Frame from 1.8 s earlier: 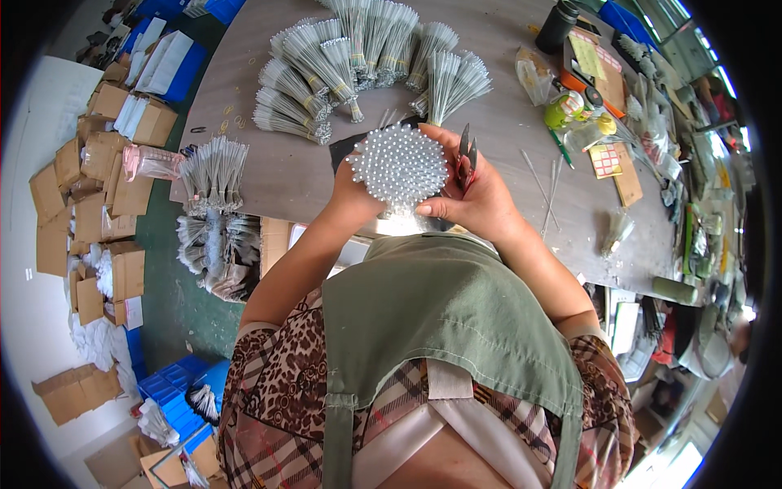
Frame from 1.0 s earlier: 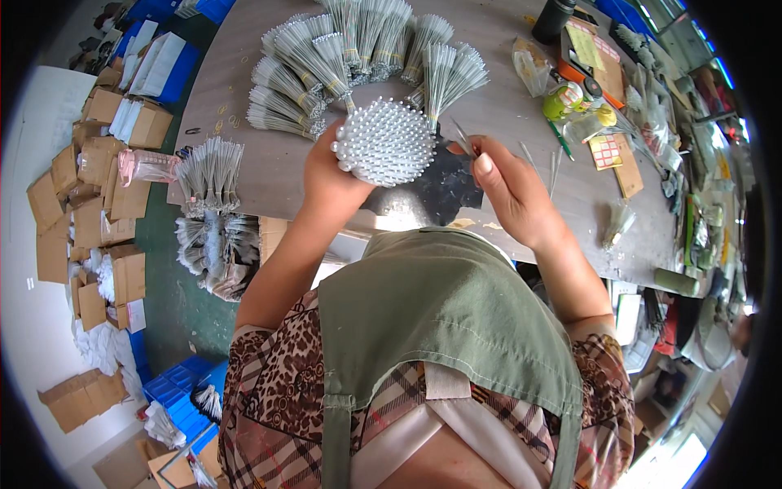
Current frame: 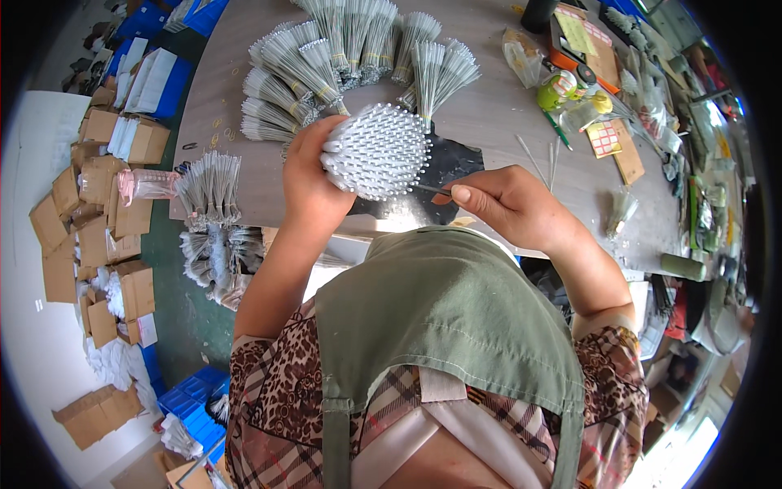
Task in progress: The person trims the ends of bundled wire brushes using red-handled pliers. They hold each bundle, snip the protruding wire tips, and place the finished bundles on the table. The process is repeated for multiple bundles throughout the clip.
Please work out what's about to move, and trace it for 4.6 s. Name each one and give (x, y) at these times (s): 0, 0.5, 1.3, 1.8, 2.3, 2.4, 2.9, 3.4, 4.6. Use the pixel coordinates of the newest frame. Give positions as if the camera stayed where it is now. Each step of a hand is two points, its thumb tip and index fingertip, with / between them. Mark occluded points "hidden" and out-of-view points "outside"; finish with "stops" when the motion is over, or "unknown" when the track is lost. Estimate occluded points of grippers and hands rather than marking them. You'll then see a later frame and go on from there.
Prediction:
bundle of wire brushes: (375, 152) (357, 157) (372, 163) (390, 165) (378, 186) (379, 188) (379, 199) (380, 207) (394, 216)
red-handled snips: (436, 189) (436, 190) (434, 191) (470, 135) (452, 182) (451, 182) (451, 193) (451, 196) (454, 214)
left hand: (369, 159)/(347, 125) (365, 153)/(366, 131) (375, 160)/(377, 140) (393, 186)/(373, 146) (375, 199)/(359, 158) (377, 200)/(360, 159) (365, 200)/(362, 165) (369, 213)/(364, 178) (396, 257)/(393, 214)
right hand: (456, 196)/(459, 207) (459, 193)/(443, 205) (456, 189)/(436, 214) (477, 154)/(466, 149) (473, 194)/(464, 173) (472, 195)/(463, 175) (475, 204)/(468, 183) (471, 212)/(466, 187) (478, 225)/(462, 183)

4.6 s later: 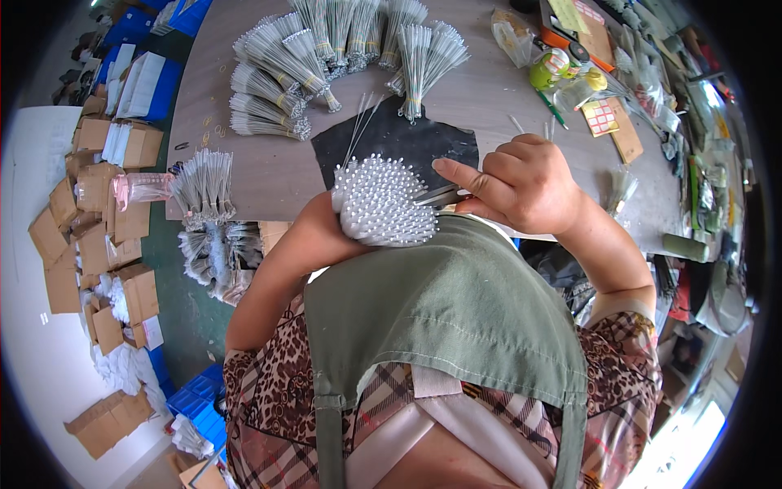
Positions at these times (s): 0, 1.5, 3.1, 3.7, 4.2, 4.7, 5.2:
bundle of wire brushes: (382, 202) (400, 190) (416, 189) (390, 174) (366, 140) (366, 144) (363, 148)
red-handled snips: (442, 196) (458, 190) (555, 76) (548, 135) (485, 107) (432, 133) (429, 137)
single wire brush: hidden hidden (452, 116) (529, 112) (508, 138) stops
left hand: (386, 243)/(382, 199) (396, 236)/(386, 184) (420, 231)/(414, 178) (395, 216)/(381, 174) (385, 157)/(378, 131) (384, 154)/(376, 126) (379, 157)/(370, 127)
right hand: (469, 207)/(448, 163) (456, 196)/(443, 185) (516, 70)/(510, 62) (538, 141)/(541, 142) (464, 138)/(456, 106) (388, 187)/(385, 110) (385, 188)/(379, 117)

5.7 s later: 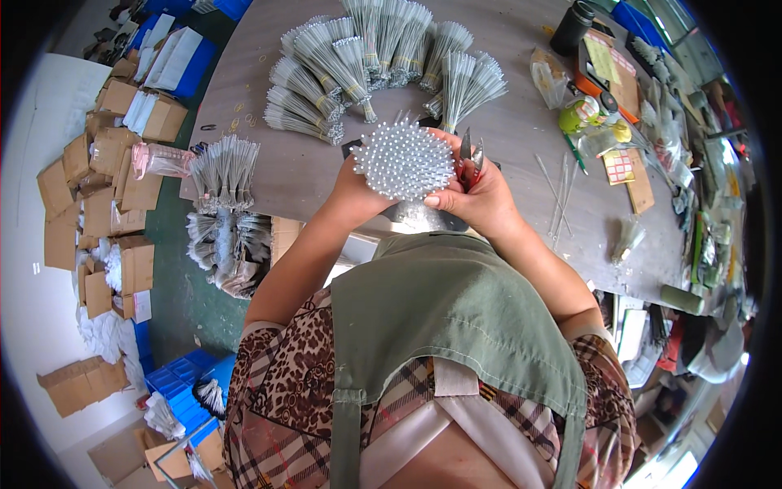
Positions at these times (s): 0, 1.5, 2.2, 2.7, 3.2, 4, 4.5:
bundle of wire brushes: (403, 161) (405, 168) (414, 174) (423, 171) (427, 172) (450, 198) (395, 163)
red-handled snips: (470, 160) (472, 96) (438, 95) (427, 92) (410, 106) (453, 83) (460, 96)
left hand: (419, 181)/(414, 154) (419, 184)/(423, 177) (435, 183)/(438, 171) (438, 172)/(441, 167) (426, 176)/(441, 170) (452, 226)/(459, 199) (407, 180)/(411, 160)
right hand: (424, 202)/(428, 135) (447, 113)/(463, 128) (412, 121)/(410, 114) (408, 118)/(405, 112) (398, 132)/(399, 127) (443, 91)/(445, 101) (448, 98)/(436, 113)

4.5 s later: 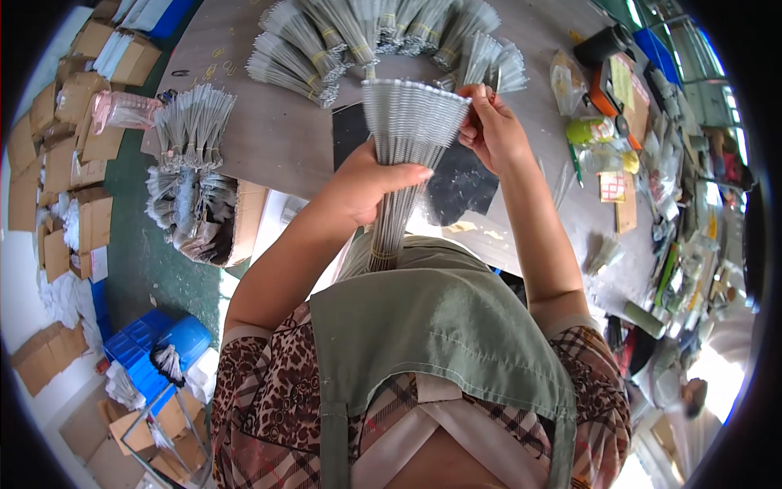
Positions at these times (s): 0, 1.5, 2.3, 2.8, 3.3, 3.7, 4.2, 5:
bundle of wire brushes: (406, 149) (391, 191) (431, 190) (451, 185) (460, 178) (455, 176) stops
red-handled snips: (491, 88) (487, 126) (538, 151) (554, 153) (565, 159) (558, 150) (552, 143) (558, 148)
left hand: (424, 177)/(427, 151) (408, 209)/(413, 195) (440, 213)/(448, 196) (457, 212)/(463, 190) (463, 207)/(464, 187) (460, 201)/(461, 191) (457, 201)/(461, 190) (459, 195)/(461, 185)
right hand: (477, 86)/(459, 99) (461, 147)/(464, 154) (521, 164)/(510, 166) (535, 165)/(523, 169) (557, 168)/(539, 176) (534, 161)/(524, 157) (517, 158)/(516, 144) (522, 156)/(523, 147)

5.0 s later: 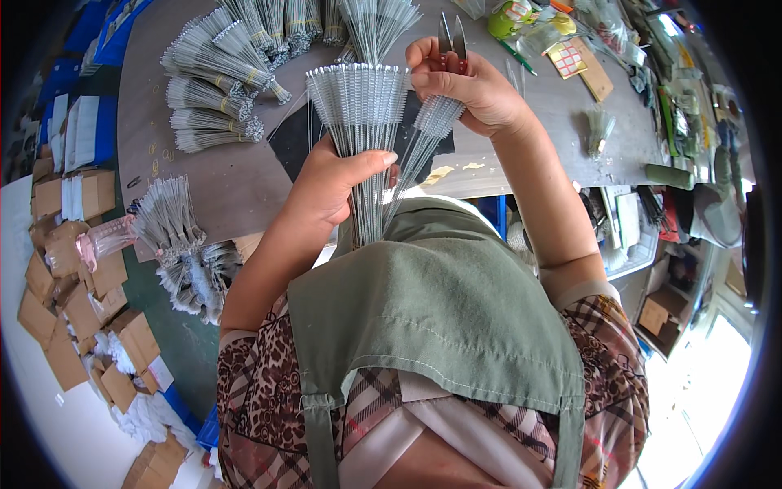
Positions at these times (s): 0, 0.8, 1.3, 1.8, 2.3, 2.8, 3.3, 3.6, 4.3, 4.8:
bundle of wire brushes: (365, 138) (392, 143) (385, 154) (395, 161) (396, 162) (397, 138) (383, 158) stops
red-handled snips: (452, 49) (403, 33) (448, 62) (471, 83) (462, 83) (471, 49) (440, 72) (437, 69) (448, 76) (455, 76)
left hand: (386, 153)/(388, 142) (401, 164)/(405, 149) (403, 174)/(405, 157) (413, 179)/(416, 164) (414, 180)/(418, 168) (418, 153)/(422, 136) (394, 164)/(402, 155) (393, 169)/(399, 154) stops
right hand: (418, 80)/(418, 71) (378, 51)/(399, 58) (428, 101)/(431, 99) (452, 120)/(460, 118) (445, 128)/(446, 115) (443, 93)/(442, 77) (424, 117)/(425, 102) (421, 113)/(422, 104) (431, 114)/(443, 112) (438, 110)/(435, 105)

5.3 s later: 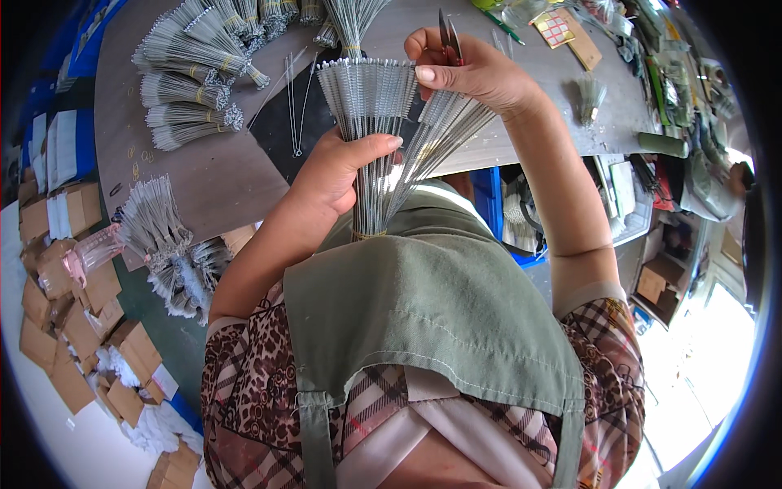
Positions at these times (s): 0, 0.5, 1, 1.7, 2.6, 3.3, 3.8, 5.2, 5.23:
bundle of wire brushes: (376, 131) (377, 129) (403, 111) (372, 122) (340, 70) (315, 72) (319, 82) (325, 119) (326, 117)
red-handled snips: (450, 43) (447, 39) (426, 30) (401, 21) (322, 1) hidden hidden (283, 42) (285, 42)
left hand: (391, 139)/(395, 127) (392, 138)/(396, 125) (418, 128)/(422, 111) (381, 126)/(391, 124) (369, 99)/(361, 82) (357, 96)/(340, 75) (356, 108)/(336, 79) (346, 129)/(354, 119) (347, 126)/(356, 119)
right hand: (425, 74)/(438, 77) (422, 71)/(426, 74) outside (395, 65)/(395, 56) (356, 29)/(335, 29) (314, 24)/(301, 23) (298, 28)/(300, 33) (297, 77)/(273, 75) (300, 74)/(275, 74)

